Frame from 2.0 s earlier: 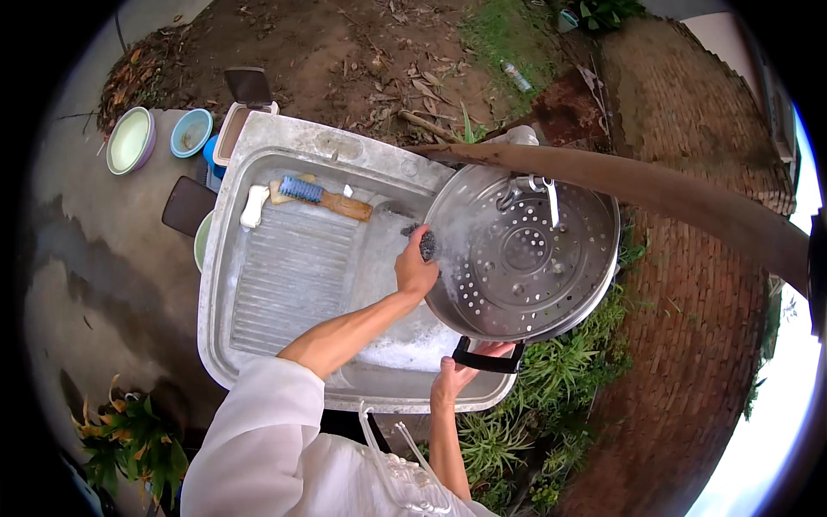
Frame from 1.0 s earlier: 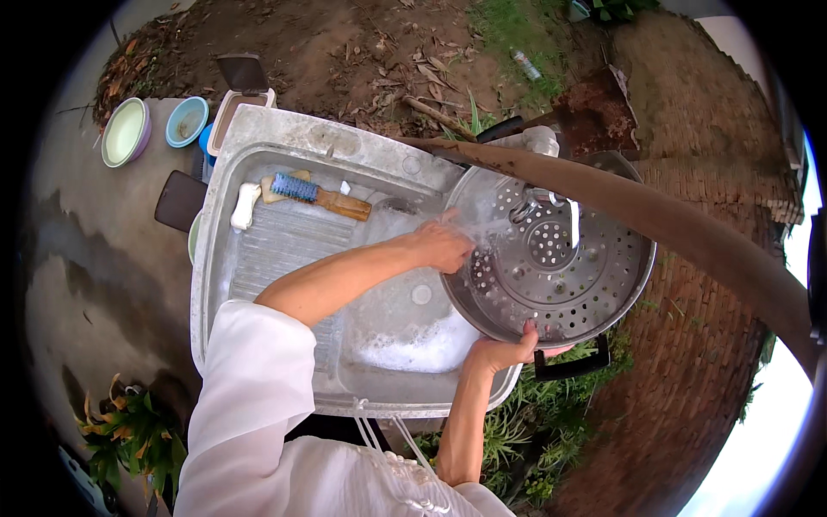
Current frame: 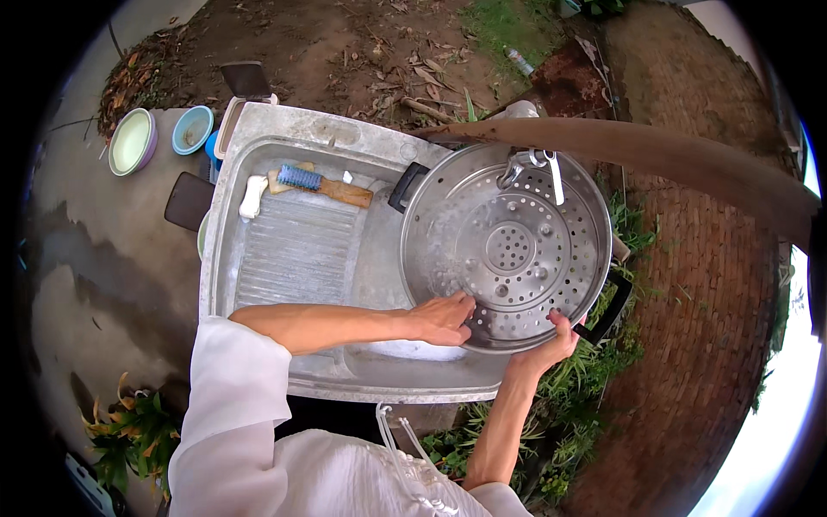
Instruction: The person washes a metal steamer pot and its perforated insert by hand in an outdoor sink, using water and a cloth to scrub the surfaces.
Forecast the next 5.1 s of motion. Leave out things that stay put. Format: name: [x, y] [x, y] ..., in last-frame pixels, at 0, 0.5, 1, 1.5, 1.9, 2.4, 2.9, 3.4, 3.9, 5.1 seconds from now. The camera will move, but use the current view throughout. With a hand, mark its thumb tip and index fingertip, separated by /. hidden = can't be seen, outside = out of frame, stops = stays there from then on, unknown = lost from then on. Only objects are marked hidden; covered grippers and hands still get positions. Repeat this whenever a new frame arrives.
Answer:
perforated metal steamer insert: [507, 248] [492, 249] [488, 263] [474, 272] [454, 279] [390, 256] [389, 237] [420, 242] [409, 239] [418, 268]
steel wool scrubber: [468, 310] hidden hidden hidden [370, 183] [346, 233] [272, 303] [285, 268] [322, 339] [331, 358]
left hand: [452, 326]/[458, 311] [418, 304]/[426, 292] [408, 267]/[413, 254] [370, 292]/[379, 285] [375, 195]/[372, 169] [376, 222]/[402, 177] [301, 276]/[275, 243] [329, 255]/[316, 250] [332, 306]/[332, 289] [350, 332]/[350, 338]
right hand: [558, 319]/[573, 303] [547, 315]/[575, 294] [544, 324]/[544, 317] [536, 324]/[539, 310] [522, 341]/[515, 325] [428, 290]/[419, 292] [466, 239]/[469, 251] [514, 227]/[520, 235] [414, 275]/[439, 256] [453, 169]/[439, 162]

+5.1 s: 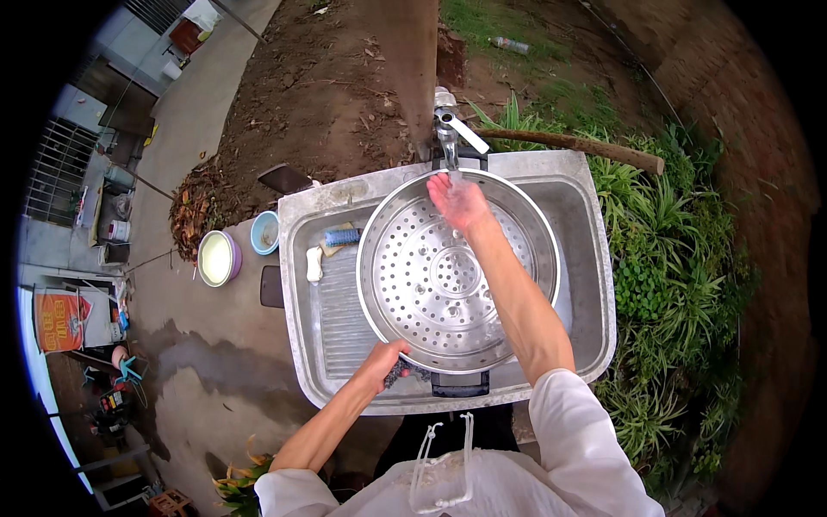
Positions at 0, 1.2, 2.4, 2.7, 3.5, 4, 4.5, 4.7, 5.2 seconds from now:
perforated metal steamer insert: [456, 271] [456, 300] [457, 282] [428, 287] [396, 281] [454, 284] [496, 225] [514, 205] [480, 252]
steel wool scrubber: [398, 371] [376, 382] [381, 370] [340, 362] hidden hidden hidden hidden hidden
chrome faucet lever: [468, 134] [468, 134] [468, 134] [468, 134] [451, 117] [461, 133] stops
left hand: [409, 344]/[413, 351] [394, 360]/[396, 368] [397, 344]/[404, 348] [360, 340]/[365, 349] [350, 356]/[327, 339] [402, 334]/[368, 300] [439, 253]/[415, 212] [455, 239]/[428, 190] [451, 342]/[411, 302]
right hand: [453, 173]/[437, 173] [399, 318]/[384, 288] [509, 173]/[502, 175] [538, 167]/[532, 166] [441, 124]/[489, 127] [557, 211]/[519, 230] [577, 161]/[573, 156] [601, 169]/[597, 167] [520, 209]/[515, 208]

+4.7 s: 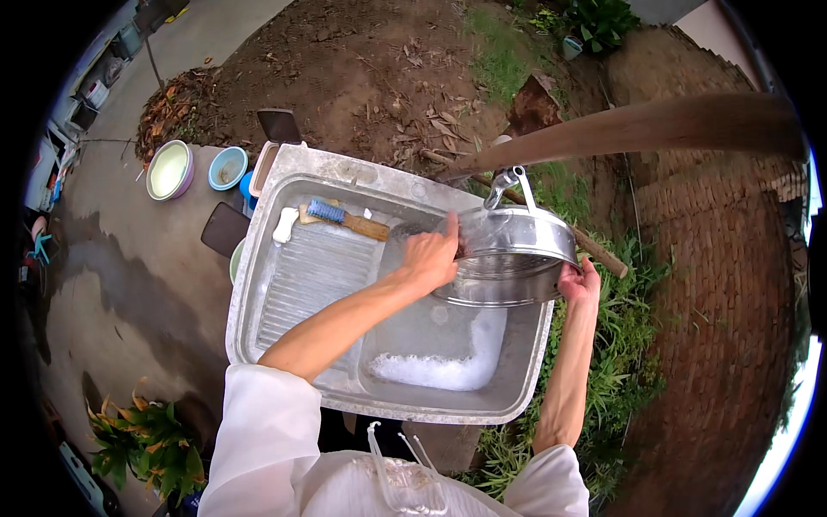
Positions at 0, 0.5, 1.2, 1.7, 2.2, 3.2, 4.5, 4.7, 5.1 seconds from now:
perforated metal steamer insert: [504, 257] [465, 284] [459, 298] [495, 301] [470, 280] [503, 312] [399, 247] [371, 205] [200, 180]
steel wool scrubber: hidden hidden [388, 376] [386, 354] [381, 345] hidden [179, 256] [253, 309] [139, 333]
chrome faucet lever: [526, 189] [526, 189] [526, 189] [526, 189] [526, 189] [528, 184] [507, 191] stops
left hand: [448, 265]/[444, 213] [403, 354]/[376, 304] [399, 369]/[396, 359] [396, 347]/[391, 338] [388, 324]/[393, 319] [543, 196]/[499, 188] [184, 268]/[172, 243] [247, 313]/[241, 293] [143, 326]/[136, 317]
right hand: [580, 257]/[578, 255] [518, 264]/[513, 261] [528, 283]/[508, 292] [577, 348]/[559, 326] [534, 330]/[523, 312] [563, 356]/[550, 336] [473, 313]/[480, 327] [435, 289]/[446, 289] [303, 156]/[285, 135]

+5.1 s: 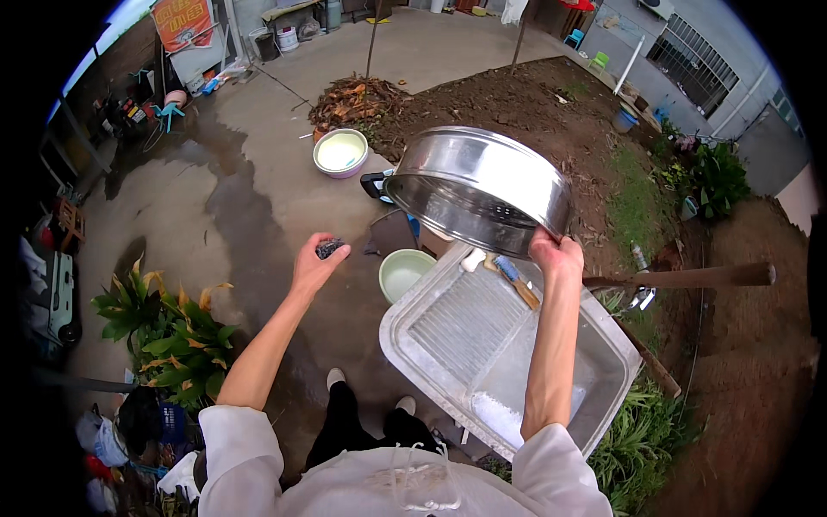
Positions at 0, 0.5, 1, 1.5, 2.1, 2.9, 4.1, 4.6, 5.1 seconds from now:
perforated metal steamer insert: [478, 191] [251, 151] [216, 172] [170, 154] [178, 86] [198, 43] hidden [354, 1] [359, 20]
steel wool scrubber: [328, 248] [246, 236] [203, 231] [175, 197] [178, 121] hidden hidden hidden hidden
left hand: [346, 246]/[332, 235] [213, 193]/[204, 202] [195, 214]/[199, 218] [167, 188]/[171, 193] [171, 115]/[173, 119] [180, 46]/[180, 38] [340, 18]/[339, 22] [350, 19]/[346, 22] [354, 22]/[350, 23]
right hand: [558, 227]/[556, 209] [272, 89]/[261, 93] [331, 84]/[329, 90] [357, 71]/[355, 76] [294, 47]/[293, 51] [335, 31]/[335, 35] [350, 35]/[348, 38] [332, 45]/[328, 47] [260, 59]/[259, 60]

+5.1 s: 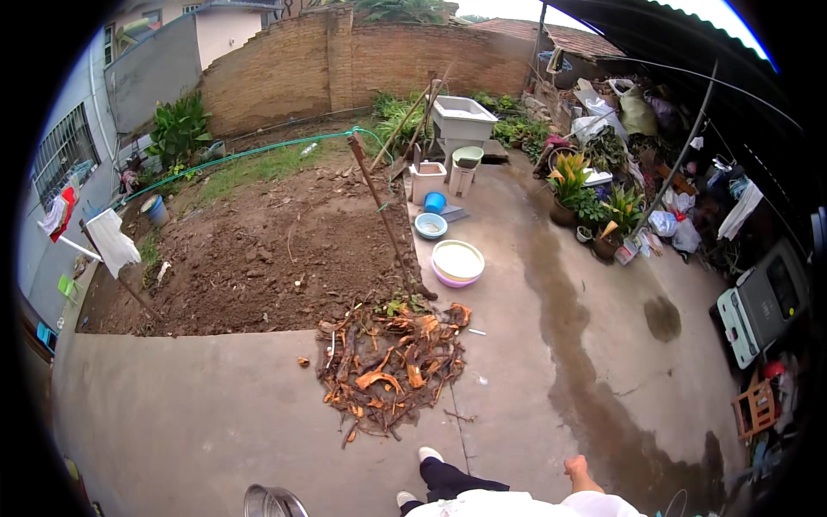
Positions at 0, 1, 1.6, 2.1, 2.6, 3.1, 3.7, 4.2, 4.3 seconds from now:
perforated metal steamer insert: [274, 503] [440, 265] [443, 211] [444, 199] [445, 187] [470, 178] [476, 173] stops
steel wool scrubber: hidden [452, 290] [455, 221] hidden hidden hidden hidden hidden hidden
left hand: [289, 510]/[303, 511] [438, 289]/[447, 287] [449, 225]/[459, 221] [461, 205]/[465, 214] [465, 192]/[465, 195] [490, 180]/[490, 183] [492, 172]/[494, 174] [489, 174]/[488, 175] [487, 170]/[487, 172]
right hand: [559, 461]/[559, 464] [622, 319]/[618, 325] [607, 256]/[606, 259] [517, 124]/[516, 126] [462, 85]/[461, 85] [436, 82]/[438, 83] stops

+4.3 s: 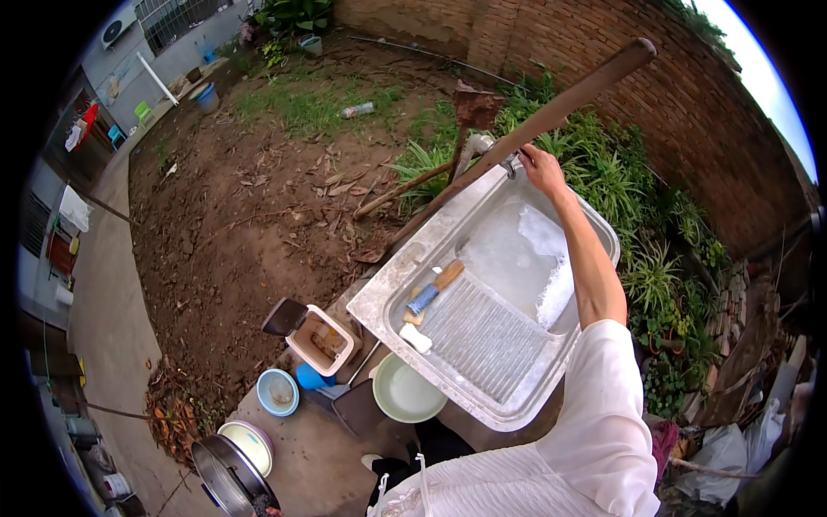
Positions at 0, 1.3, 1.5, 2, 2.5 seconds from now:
perforated metal steamer insert: [234, 477] outside outside outside outside
left hand: [253, 498]/[257, 497] outside outside outside outside

